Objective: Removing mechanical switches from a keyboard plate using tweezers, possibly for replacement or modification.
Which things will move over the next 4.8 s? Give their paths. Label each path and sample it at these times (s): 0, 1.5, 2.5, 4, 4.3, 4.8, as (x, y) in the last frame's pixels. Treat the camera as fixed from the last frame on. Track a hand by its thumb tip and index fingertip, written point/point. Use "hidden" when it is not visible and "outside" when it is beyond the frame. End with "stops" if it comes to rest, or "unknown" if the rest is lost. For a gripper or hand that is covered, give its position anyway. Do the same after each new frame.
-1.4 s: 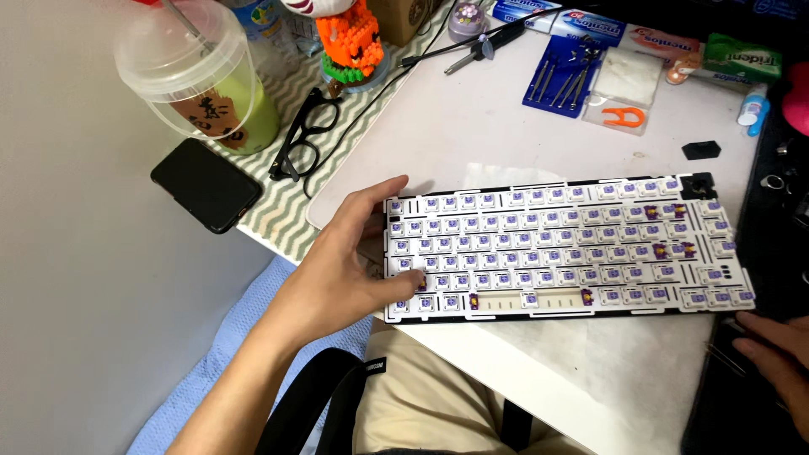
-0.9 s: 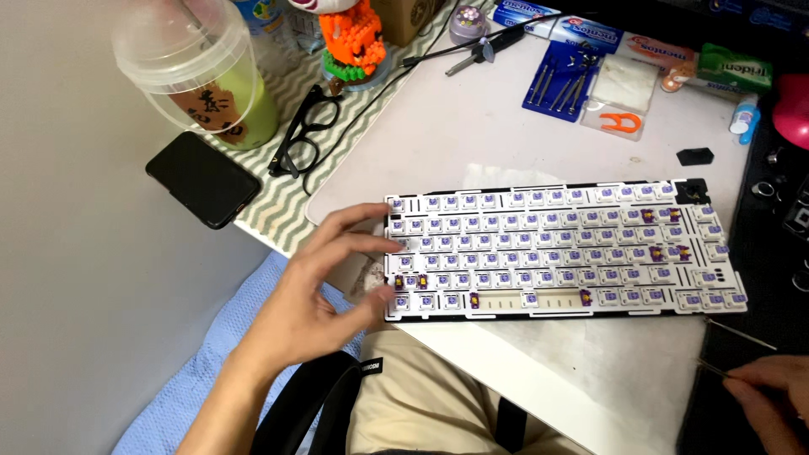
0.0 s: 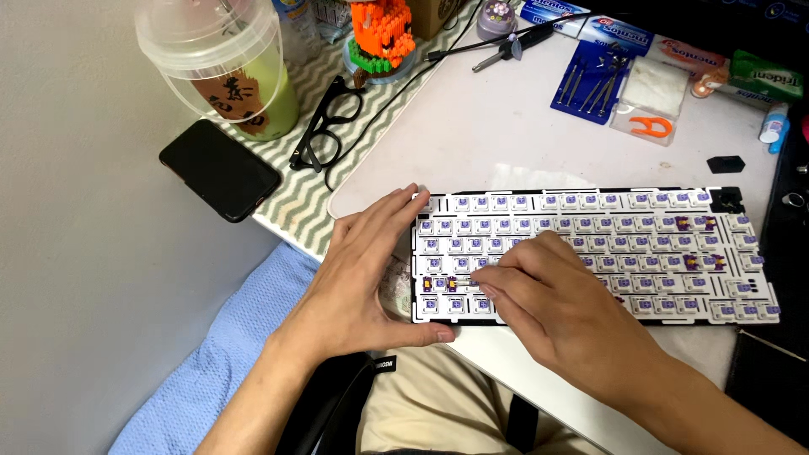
white keyboard plate with purple switches: (588, 257) (557, 258) (496, 173) (560, 246) (556, 241) (608, 254)
gold tweezers: (475, 283) (748, 390) (733, 400) (733, 400) (706, 391) outside
small silver screwdriver: (774, 346) (774, 346) (751, 344) hidden hidden hidden
left hand: (450, 343)/(426, 198) (523, 336)/(566, 184) (452, 241)/(519, 67) (500, 314)/(641, 186) (494, 304)/(635, 182) (542, 316)/(694, 196)
right hand: (485, 296)/(473, 276) (752, 404)/(748, 366) (766, 347)/(772, 362) outside (729, 409)/(715, 394) outside

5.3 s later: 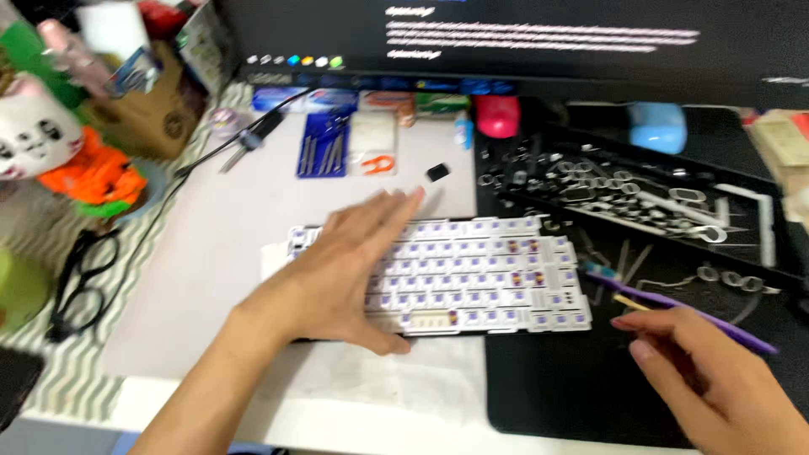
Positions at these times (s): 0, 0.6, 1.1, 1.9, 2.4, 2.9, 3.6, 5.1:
white keyboard plate with purple switches: (432, 278) (399, 270) (395, 268) (398, 267) (398, 270) (410, 267) (425, 266) (446, 262)
small silver screwdriver: hidden (359, 333) (359, 338) (356, 342) (351, 341) (451, 342) (459, 341) (537, 340)
left hand: (398, 354)/(414, 193) (325, 345)/(297, 206) (328, 339)/(302, 207) (330, 340)/(307, 208) (328, 340)/(306, 211) (374, 350)/(376, 221) (422, 334)/(428, 211) (466, 302)/(456, 292)
right hand: (634, 349)/(613, 323) (376, 354)/(369, 338) (374, 359)/(367, 349) (358, 372)/(359, 345) (358, 358)/(366, 372) (456, 359)/(456, 349) (462, 362)/(465, 344) (547, 358)/(544, 330)

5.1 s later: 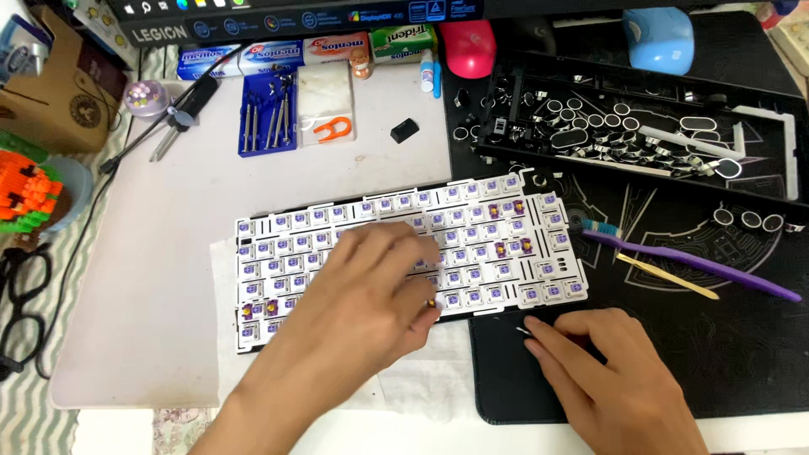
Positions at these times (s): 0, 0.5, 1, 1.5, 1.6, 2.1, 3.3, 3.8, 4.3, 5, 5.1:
white keyboard plate with purple switches: (407, 259) (430, 255) (444, 259) (434, 261) (434, 261) (432, 260) (420, 280) (403, 289) (372, 295) (383, 276) (383, 275)
small silver screwdriver: (525, 331) (548, 333) (563, 338) (556, 342) (555, 341) (552, 340) (551, 344) hidden hidden hidden hidden
left hand: (436, 305)/(422, 295) (435, 306)/(443, 278) (465, 321)/(455, 283) (452, 311)/(438, 292) (450, 309)/(437, 293) (445, 308)/(438, 293) (449, 324)/(432, 312) (368, 379)/(345, 324) (288, 382)/(281, 362) (285, 340)/(300, 317) (299, 345)/(298, 316)
right hand: (537, 350)/(532, 319) (554, 355)/(563, 314) (565, 367)/(578, 321) (560, 363)/(572, 324) (559, 363)/(572, 324) (558, 360)/(567, 322) (543, 355)/(556, 319) (515, 362)/(515, 337) (419, 362)/(407, 328) (439, 324)/(425, 329) (429, 322)/(420, 330)

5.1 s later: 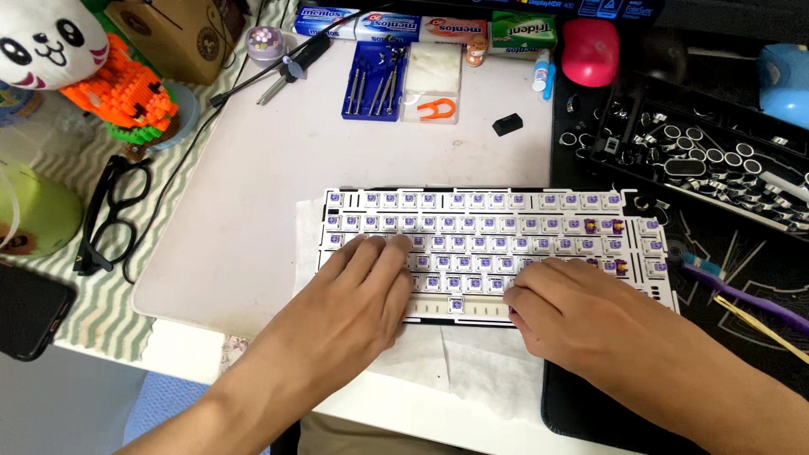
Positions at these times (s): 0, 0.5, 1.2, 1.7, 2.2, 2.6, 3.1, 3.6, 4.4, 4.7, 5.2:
purple toothbrush: (763, 305) (763, 305) (763, 305) (763, 305) (763, 305) (763, 305) (763, 305) (763, 305) (763, 305) (763, 305) (787, 312)
left hand: (397, 304)/(399, 277) (408, 305)/(399, 281) (410, 309)/(394, 278) (397, 306)/(392, 282) (411, 306)/(396, 288) (407, 324)/(391, 293) (411, 304)/(395, 280) (413, 298)/(400, 279) (534, 317)/(523, 293) (542, 310)/(537, 296) (547, 317)/(547, 301)
right hand: (530, 312)/(519, 318) (541, 304)/(528, 304) (547, 309)/(522, 300) (523, 315)/(514, 308) (514, 309)/(510, 306) (510, 318)/(509, 304) (523, 317)/(518, 309) (525, 315)/(513, 306) (636, 339)/(637, 309) (752, 357)/(742, 335) (780, 331)/(802, 308)

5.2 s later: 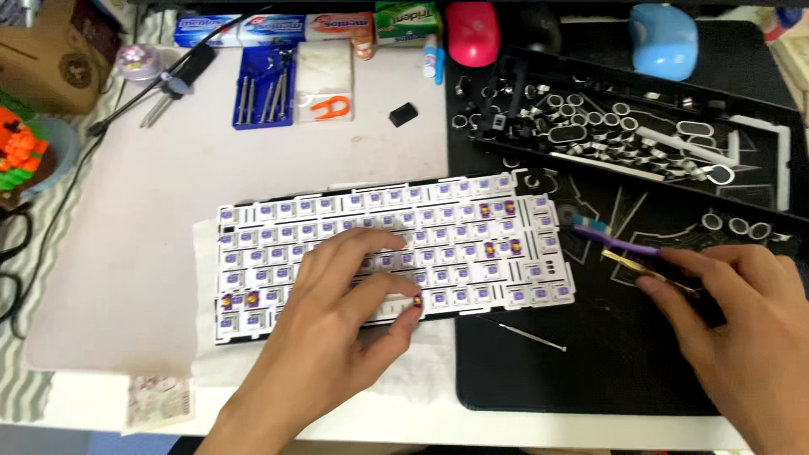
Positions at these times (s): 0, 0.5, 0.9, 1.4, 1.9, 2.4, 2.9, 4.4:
gold tweezers: (650, 272) (628, 258) (616, 264) (449, 294) (431, 291) stops
purple toothbrush: (667, 257) (658, 263) (643, 246) (658, 255) stops
left hand: (416, 309)/(412, 294) (407, 303)/(404, 292) (407, 309)/(402, 296) (403, 308)/(403, 297) (401, 307)/(401, 296) (401, 307)/(402, 296) (400, 305)/(398, 294) (407, 302)/(397, 290)
right hand: (651, 279)/(665, 254) (640, 271)/(643, 256) (626, 275)/(628, 260) (467, 303)/(454, 285) (445, 303)/(438, 283) (443, 306)/(435, 285) (446, 296)/(437, 287) (447, 294)/(438, 287)

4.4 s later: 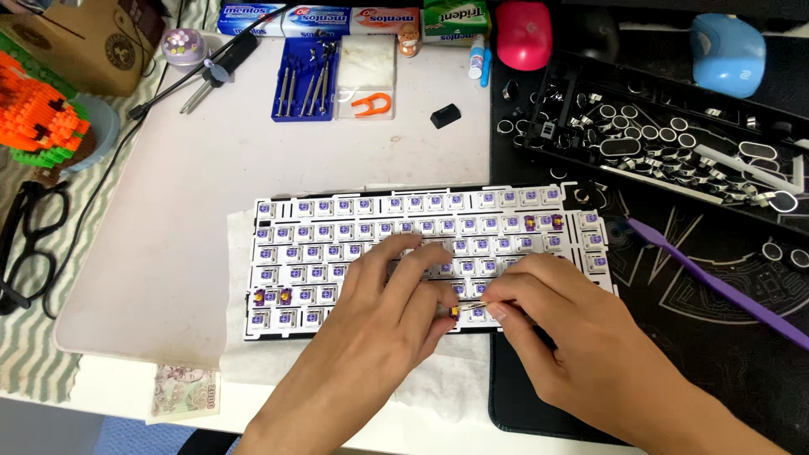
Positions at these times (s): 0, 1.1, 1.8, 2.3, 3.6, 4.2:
gold tweezers: (484, 303) (493, 309) (497, 309) (490, 308) (490, 309) (479, 334)
left hand: (451, 314)/(442, 301) (457, 312)/(447, 306) (473, 341)/(459, 301) (459, 323)/(446, 305) stops
right hand: (496, 310)/(485, 302) (501, 313)/(494, 308) (506, 313)/(499, 309) (500, 309)/(490, 309) (501, 313)/(493, 305) (488, 353)/(487, 334)

